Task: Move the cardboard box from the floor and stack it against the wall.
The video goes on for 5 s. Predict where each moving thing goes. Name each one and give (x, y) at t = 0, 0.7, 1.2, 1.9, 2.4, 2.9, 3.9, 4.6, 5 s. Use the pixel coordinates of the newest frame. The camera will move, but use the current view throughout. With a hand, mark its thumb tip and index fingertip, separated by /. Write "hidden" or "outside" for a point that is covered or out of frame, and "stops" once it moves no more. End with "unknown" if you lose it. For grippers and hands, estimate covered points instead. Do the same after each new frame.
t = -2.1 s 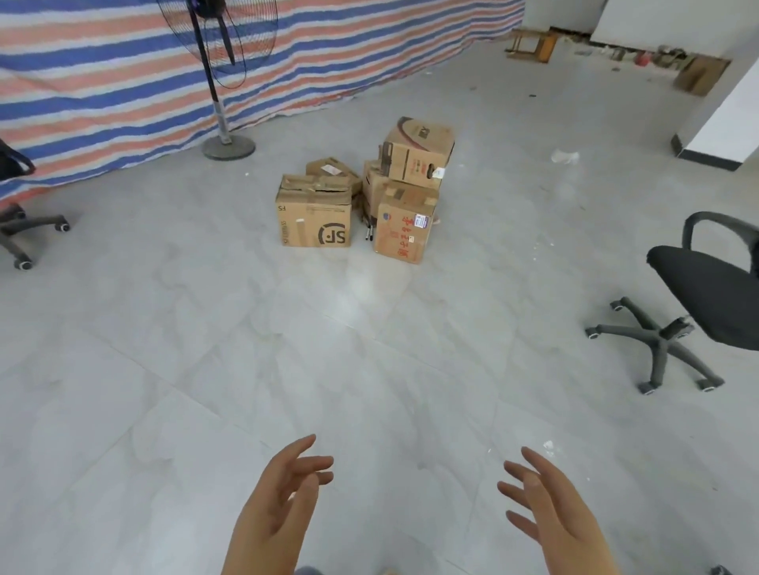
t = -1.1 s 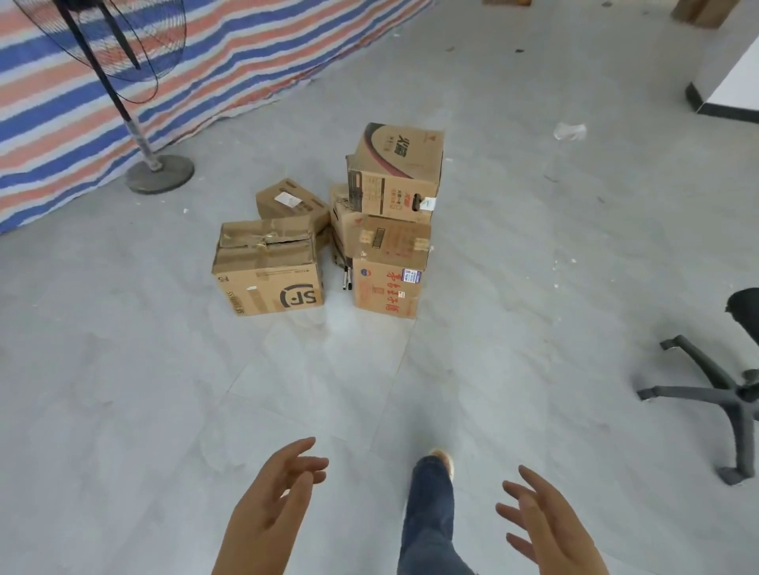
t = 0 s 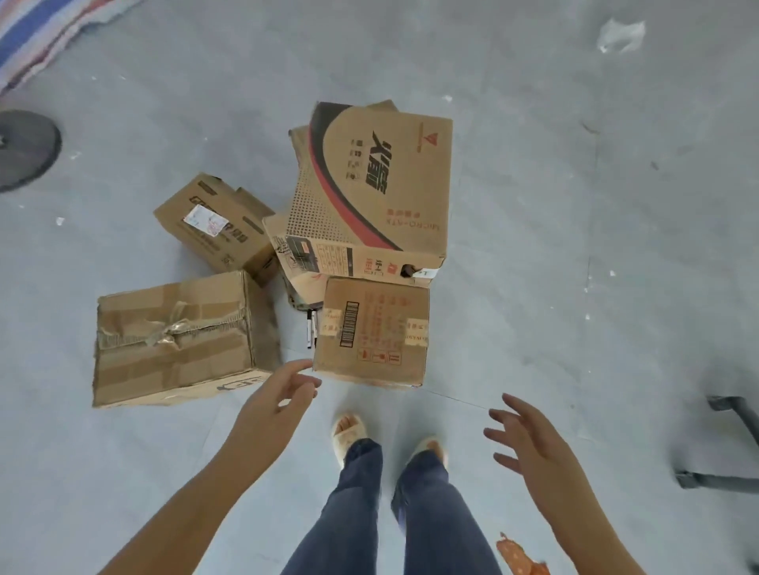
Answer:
cardboard liquor box with red calligraphy: (372, 332) (372, 344) (364, 384) (349, 384) (294, 397) outside hidden hidden hidden
left hand: (309, 381)/(322, 364) (344, 297)/(333, 297) (315, 316)/(301, 340) (287, 359)/(291, 374) (207, 547)/(223, 536) unknown
right hand: (502, 411)/(494, 393) (413, 313)/(418, 314) (411, 315)/(405, 343) (396, 345)/(402, 353) (388, 365)/(373, 359) outside unknown

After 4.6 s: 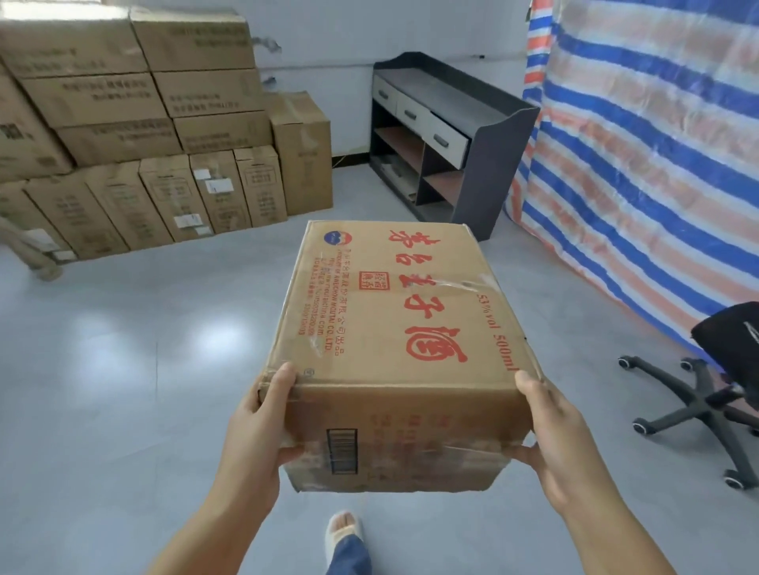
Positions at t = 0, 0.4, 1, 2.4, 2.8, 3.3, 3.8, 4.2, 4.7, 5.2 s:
cardboard liquor box with red calligraphy: (397, 352) (381, 218) (391, 132) (316, 43) (290, 40) (285, 59) (281, 56) stops
left hand: (289, 364)/(304, 362) (313, 225)/(322, 229) (348, 139)/(353, 145) (291, 43)/(291, 47) (267, 38)/(265, 48) (269, 67)/(270, 78) (262, 59)/(261, 75) (265, 60)/(263, 73) (271, 40)/(268, 41) (277, 37)/(281, 48)
right hand: (521, 372)/(507, 367) (461, 227)/(455, 224) (441, 135)/(438, 132) (342, 40)/(339, 40) (316, 40)/(313, 38) (311, 61)/(313, 68) (305, 56)/(306, 62) (307, 55)/(311, 62) (312, 38)/(319, 50) (305, 45)/(324, 65)

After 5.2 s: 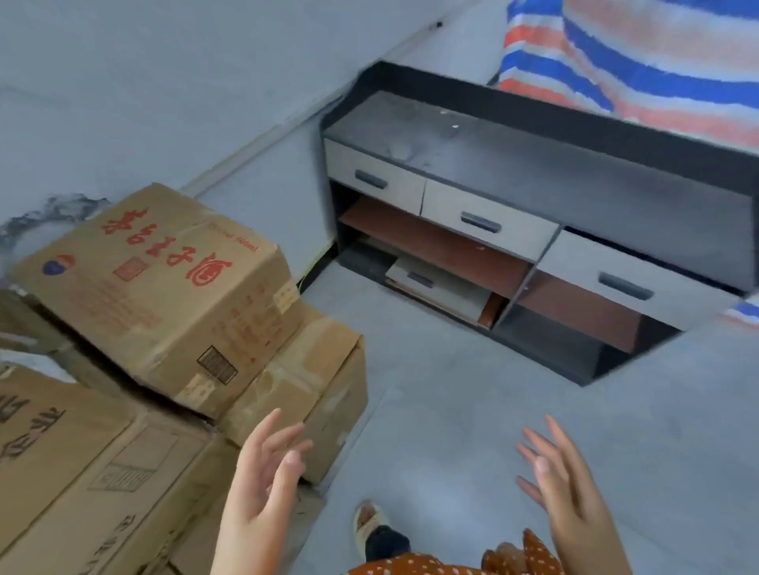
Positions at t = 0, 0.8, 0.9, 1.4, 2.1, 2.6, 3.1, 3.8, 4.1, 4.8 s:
left hand: (304, 457)/(285, 406) outside outside unknown

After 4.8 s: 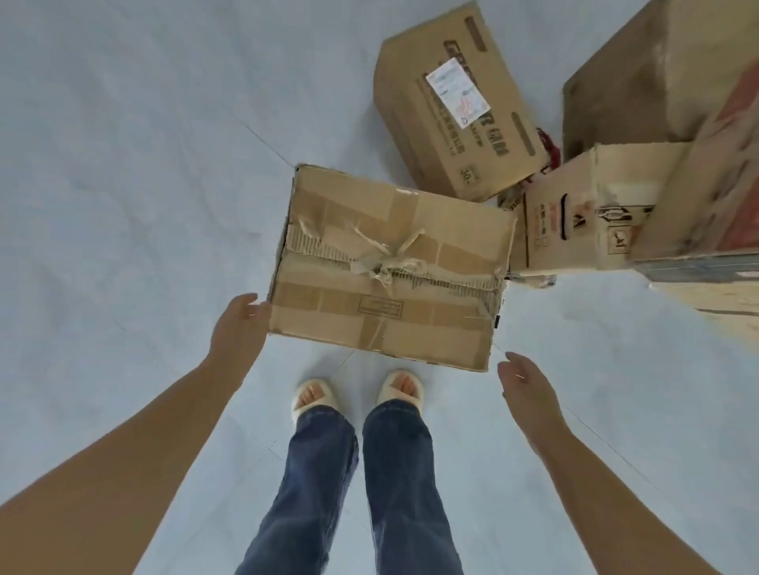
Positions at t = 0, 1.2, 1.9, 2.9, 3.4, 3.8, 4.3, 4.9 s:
worn SF Express cardboard box: (391, 268) (388, 160) hidden hidden hidden hidden hidden hidden
left hand: (267, 304)/(259, 293) outside unknown
right hand: (501, 362)/(502, 350) outside unknown

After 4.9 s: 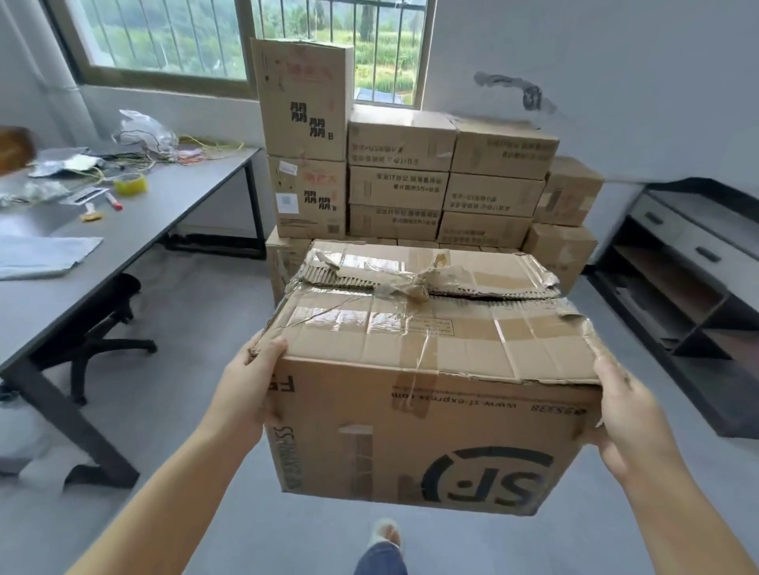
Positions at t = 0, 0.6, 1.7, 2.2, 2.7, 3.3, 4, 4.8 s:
worn SF Express cardboard box: (427, 373) (392, 182) (411, 61) (411, 82) (399, 77) (397, 74) (390, 87) hidden
left hand: (283, 333)/(284, 318) (309, 170)/(309, 169) (365, 37)/(365, 35) (375, 92)/(356, 76) (364, 84)/(347, 72) (367, 91)/(357, 80) (365, 161)/(366, 155) (382, 179)/(391, 177)
right hand: (597, 343)/(577, 327) (484, 163)/(475, 149) (466, 37)/(462, 35) (442, 96)/(447, 92) (429, 85)/(434, 87) (428, 92)/(432, 85) (413, 150)/(421, 160) (395, 178)/(419, 208)

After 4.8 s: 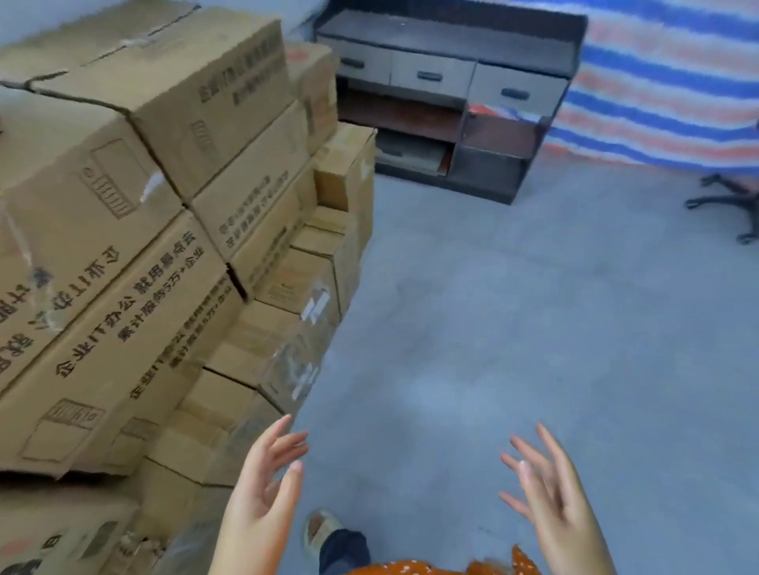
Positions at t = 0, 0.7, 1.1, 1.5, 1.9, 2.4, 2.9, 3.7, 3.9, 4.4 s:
left hand: (297, 458)/(297, 417) outside outside outside outside outside outside unknown
right hand: (527, 491)/(521, 414) outside outside outside outside outside unknown

